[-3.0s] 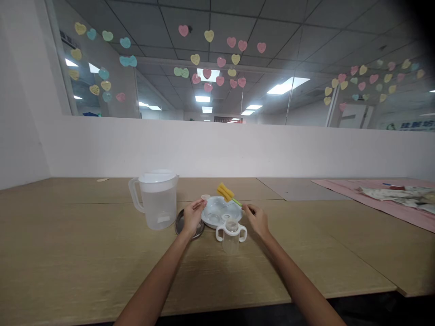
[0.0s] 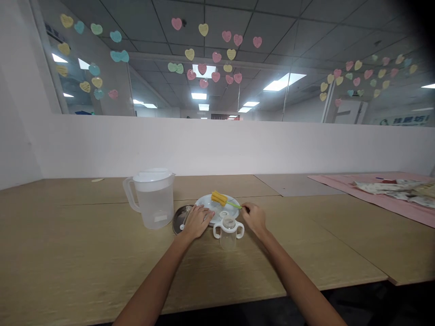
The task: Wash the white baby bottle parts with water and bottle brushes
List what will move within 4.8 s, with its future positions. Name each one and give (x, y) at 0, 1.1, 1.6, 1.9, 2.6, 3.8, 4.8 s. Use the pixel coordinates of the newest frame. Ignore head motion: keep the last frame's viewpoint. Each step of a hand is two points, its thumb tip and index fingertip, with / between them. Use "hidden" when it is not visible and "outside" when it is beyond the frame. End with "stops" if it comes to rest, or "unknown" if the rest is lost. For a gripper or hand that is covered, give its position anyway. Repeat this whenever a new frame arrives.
yellow sponge brush with green handle: (228, 203) (226, 206) (228, 205) (228, 205) (227, 205) (233, 195) (230, 199)
clear bottle cap: (209, 213) (211, 202) (210, 200) (210, 200) (188, 209) (189, 217) (189, 217)
left hand: (213, 213)/(213, 215) (211, 210)/(210, 197) (209, 209)/(204, 199) (207, 209)/(206, 199) (190, 206)/(184, 199) (217, 211)/(221, 210) (212, 211)/(213, 213)
right hand: (244, 208)/(240, 208) (233, 208)/(238, 217) (235, 207)/(239, 217) (235, 208)/(239, 217) (235, 208)/(241, 218) (244, 205)/(243, 202) (242, 208)/(240, 206)

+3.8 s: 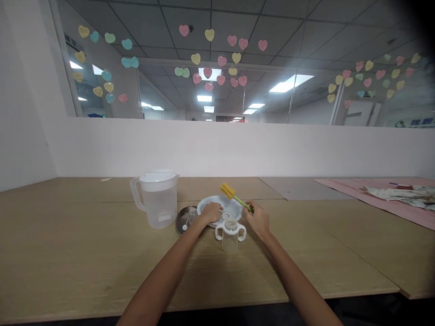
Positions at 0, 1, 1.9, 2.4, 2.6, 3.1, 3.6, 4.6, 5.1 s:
yellow sponge brush with green handle: (236, 197) (233, 201) (245, 192) (254, 191) (250, 192) (247, 192) (229, 203) stops
clear silicone nipple: (221, 211) (213, 212) (216, 209) (215, 209) (222, 215) (218, 213) (210, 201) stops
left hand: (220, 212)/(224, 212) (215, 212)/(215, 214) (215, 207)/(220, 206) (219, 209)/(221, 209) (223, 215)/(224, 219) (222, 214)/(222, 211) (214, 203)/(207, 194) (209, 199)/(206, 199) (209, 200)/(209, 200)
right hand: (247, 208)/(246, 205) (245, 211)/(243, 208) (247, 203)/(245, 206) (250, 201)/(248, 204) (249, 203)/(247, 202) (250, 201)/(245, 201) (236, 209)/(234, 214) (237, 209)/(235, 211) (239, 208)/(236, 208)

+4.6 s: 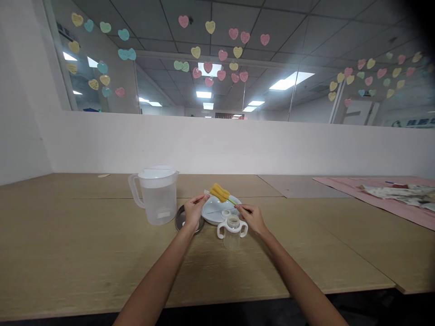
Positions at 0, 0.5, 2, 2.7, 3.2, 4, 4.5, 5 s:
yellow sponge brush with green handle: (230, 200) (231, 198) (234, 197) (235, 198) (234, 198) (238, 208) (238, 201) (236, 203)
clear silicone nipple: (207, 194) (209, 195) hidden (195, 204) hidden hidden hidden hidden
right hand: (238, 206)/(235, 208) (239, 205)/(237, 205) (242, 204)/(243, 206) (242, 204)/(243, 208) (243, 205)/(243, 208) (252, 209)/(247, 207) (249, 202)/(254, 198) (251, 205)/(253, 199)

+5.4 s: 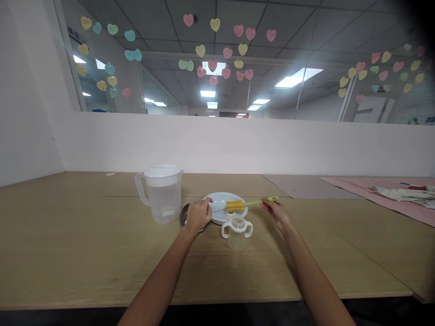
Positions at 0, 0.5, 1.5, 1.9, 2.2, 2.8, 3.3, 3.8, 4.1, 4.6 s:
yellow sponge brush with green handle: (247, 205) (246, 206) (238, 203) (237, 203) (237, 204) (239, 200) (236, 204) (239, 206) (245, 202) (246, 204)
white bottle collar ring: (230, 214) (230, 214) (213, 203) (215, 204) (214, 203) (213, 198) (220, 202) (220, 206) (201, 203) hidden
left hand: (208, 207)/(212, 203) (215, 209)/(217, 208) (216, 207)/(214, 207) (220, 208)/(217, 195) (219, 207)/(217, 194) (216, 204)/(214, 193) (217, 208)/(219, 198) (219, 208)/(215, 197) (204, 203)/(200, 194) (203, 205)/(199, 203)
right hand: (262, 198)/(263, 199) (257, 198)/(257, 199) (256, 196)/(254, 202) (258, 195)/(254, 200) (257, 195)/(253, 200) (258, 195)/(255, 199) (256, 196)/(253, 202) (257, 197)/(256, 202) (265, 198)/(263, 201) (266, 198)/(262, 201)

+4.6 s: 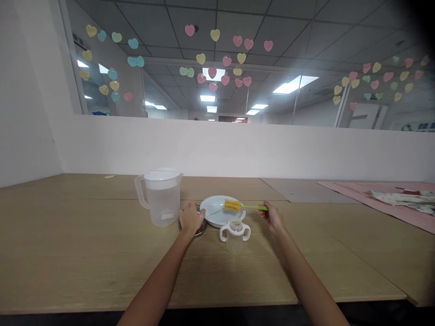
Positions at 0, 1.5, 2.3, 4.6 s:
clear baby bottle with white handles: (235, 235) (249, 239) (206, 206) (235, 231)
left hand: (202, 209)/(198, 206) (258, 254)/(248, 229) (216, 209)/(215, 201) (241, 243)/(234, 218)

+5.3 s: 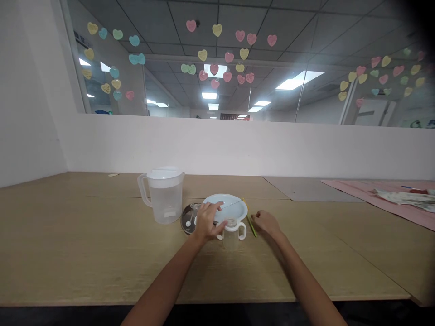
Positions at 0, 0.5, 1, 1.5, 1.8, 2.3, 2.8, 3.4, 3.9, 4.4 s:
clear nipple with weighted straw: (191, 216) (191, 216) (201, 199) (207, 182) (217, 188) (221, 184) (228, 192) (226, 197) (225, 196) (223, 195)
thin wire straw brush: (230, 205) (229, 203) (227, 202) (220, 199) (220, 195) (229, 177) (227, 185) (225, 190) (222, 194) hidden
left hand: (226, 221)/(223, 204) (193, 213)/(195, 205) (192, 212)/(190, 201) (199, 196)/(200, 197) (211, 200)/(214, 198) (214, 203)/(218, 198) (218, 207)/(221, 201) (219, 209)/(222, 204) (218, 211)/(220, 216) (218, 209)/(221, 214)
right hand: (253, 216)/(256, 222) (242, 198)/(243, 198) (237, 195)/(234, 190) (220, 193)/(219, 194) (222, 188)/(219, 189) (236, 162)/(230, 163) (226, 169)/(220, 172) (222, 180)/(218, 183) (215, 190)/(212, 193) (213, 197)/(210, 200)

